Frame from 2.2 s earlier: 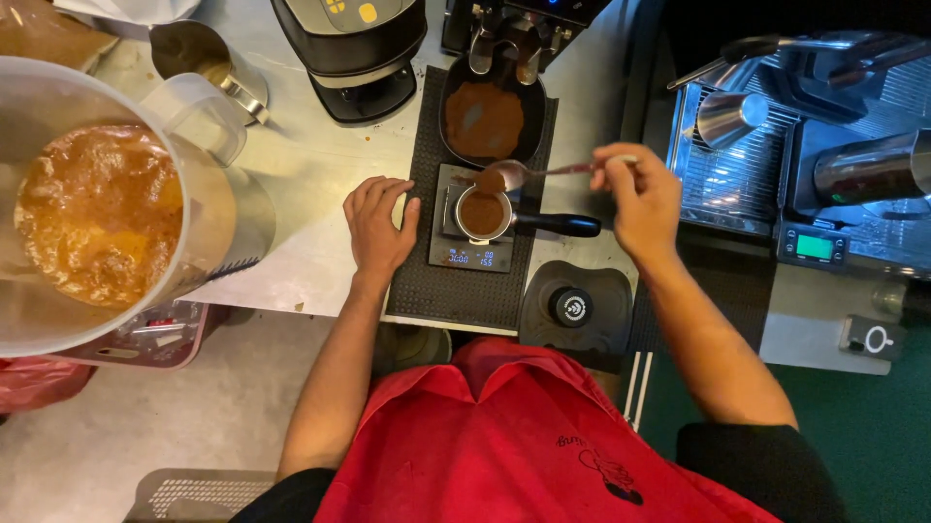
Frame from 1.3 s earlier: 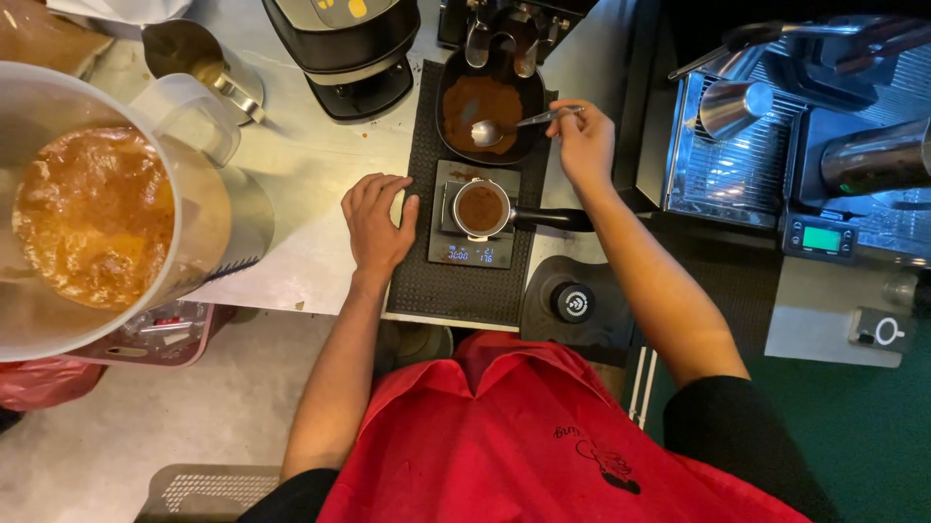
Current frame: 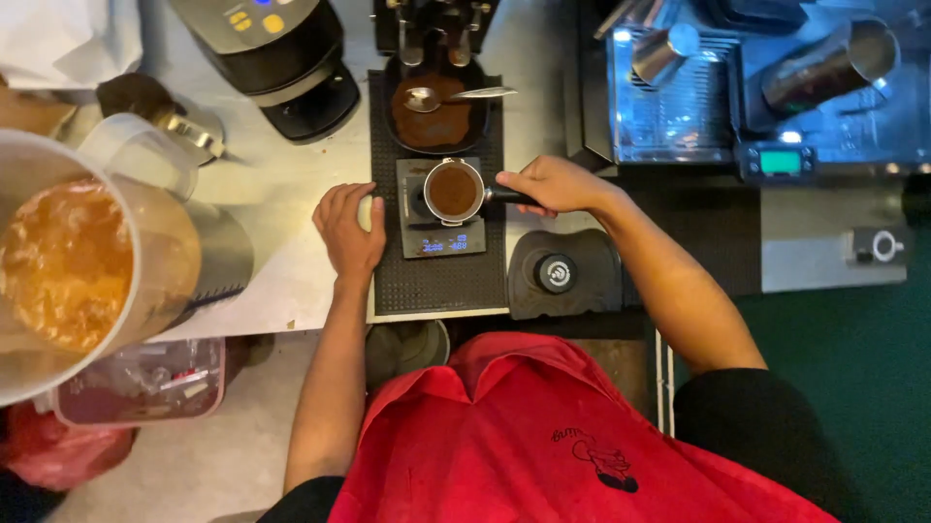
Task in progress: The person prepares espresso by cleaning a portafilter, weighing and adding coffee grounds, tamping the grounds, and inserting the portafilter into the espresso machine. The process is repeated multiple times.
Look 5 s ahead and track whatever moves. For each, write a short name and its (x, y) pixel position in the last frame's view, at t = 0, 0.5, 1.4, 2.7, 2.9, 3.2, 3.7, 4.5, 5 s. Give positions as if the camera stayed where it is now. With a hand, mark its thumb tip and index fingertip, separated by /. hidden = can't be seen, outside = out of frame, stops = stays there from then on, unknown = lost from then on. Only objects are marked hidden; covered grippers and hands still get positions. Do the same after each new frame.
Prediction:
portafilter with black handle: (482, 193) (592, 329) (641, 302) (648, 247) (650, 249) (652, 249) (654, 246) (643, 241) (658, 261)
metal dosing ring: (452, 190) (585, 306) (634, 267) (639, 226) (641, 228) (645, 228) (648, 224) (639, 221) (639, 237)
left hand: (377, 199)/(372, 188) (458, 267)/(459, 258) (653, 329)/(650, 330) (659, 268)/(659, 268) (661, 268)/(660, 268) (664, 268)/(663, 268) (665, 266)/(665, 267) (645, 263)/(649, 264) (671, 282)/(670, 271)
right hand: (501, 180)/(527, 217) (595, 360)/(586, 378) (660, 339)/(641, 335) (710, 253)/(722, 214) (710, 253)/(722, 214) (711, 252)/(721, 213) (753, 232)/(759, 211) (925, 209)/(919, 196) (671, 287)/(657, 295)

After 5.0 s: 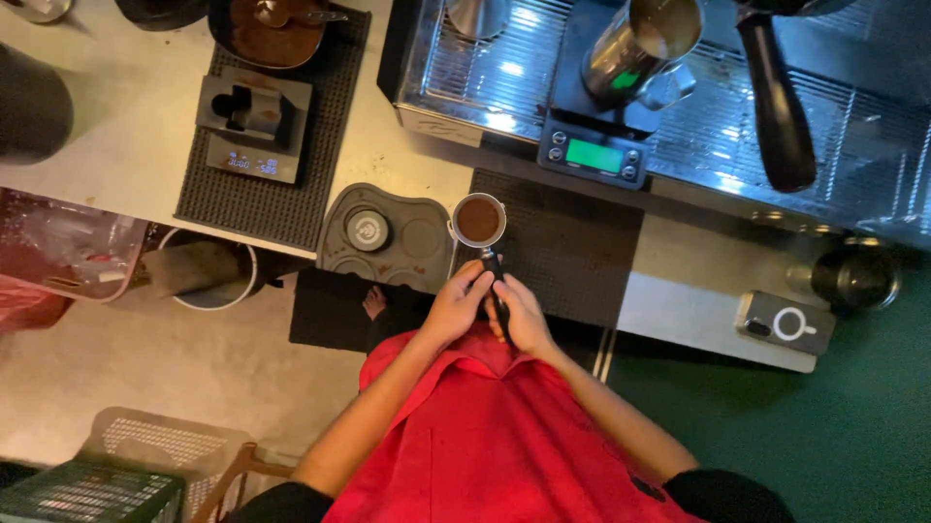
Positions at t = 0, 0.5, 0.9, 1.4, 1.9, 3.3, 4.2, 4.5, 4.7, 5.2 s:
portafilter with black handle: (487, 250) (415, 310) (411, 315) (415, 310) (418, 312) (420, 311) (421, 309) (417, 304) (406, 329) (221, 191)
metal dosing ring: (479, 219) (426, 283) (421, 287) (417, 284) (404, 195) stops
round black coffee distributor: (367, 230) (367, 230) (367, 230) (367, 230) (367, 230) (397, 289) (407, 288) (368, 225) (358, 224) (358, 224)
left hand: (490, 275)/(500, 265) (363, 296)/(369, 276) (400, 317)/(433, 268) (401, 318)/(430, 273) (431, 303)/(428, 257) (389, 315)/(406, 268) (398, 316)/(423, 278) (376, 252)/(385, 212) (420, 320)/(429, 279) (192, 208)/(173, 131)
right hand: (493, 281)/(485, 289) (411, 341)/(396, 357) (402, 337)/(389, 354) (417, 338)/(410, 355) (425, 334)/(421, 353) (426, 334)/(422, 353) (428, 332)/(424, 350) (426, 330)/(428, 357) (398, 332)/(411, 351) (240, 221)/(249, 254)

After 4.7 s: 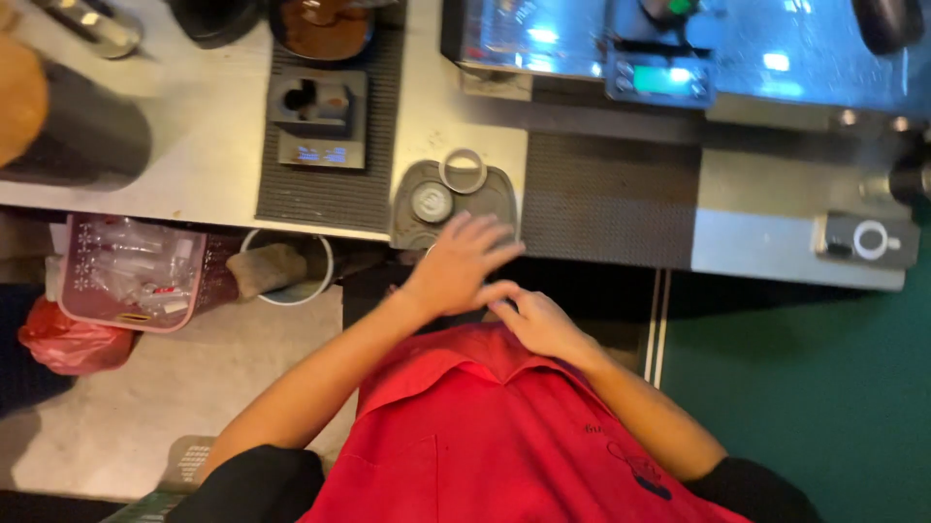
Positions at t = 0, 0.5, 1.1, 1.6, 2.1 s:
portafilter with black handle: (492, 293) (314, 177) (224, 50) outside outside
left hand: (509, 280)/(511, 239) (290, 197)/(265, 128) (226, 148)/(231, 149) (254, 169)/(257, 164) (257, 172)/(261, 171)
right hand: (486, 296)/(498, 315) (334, 202)/(345, 233) (241, 88)/(250, 117) (170, 6)/(199, 29) (181, 5)/(200, 29)

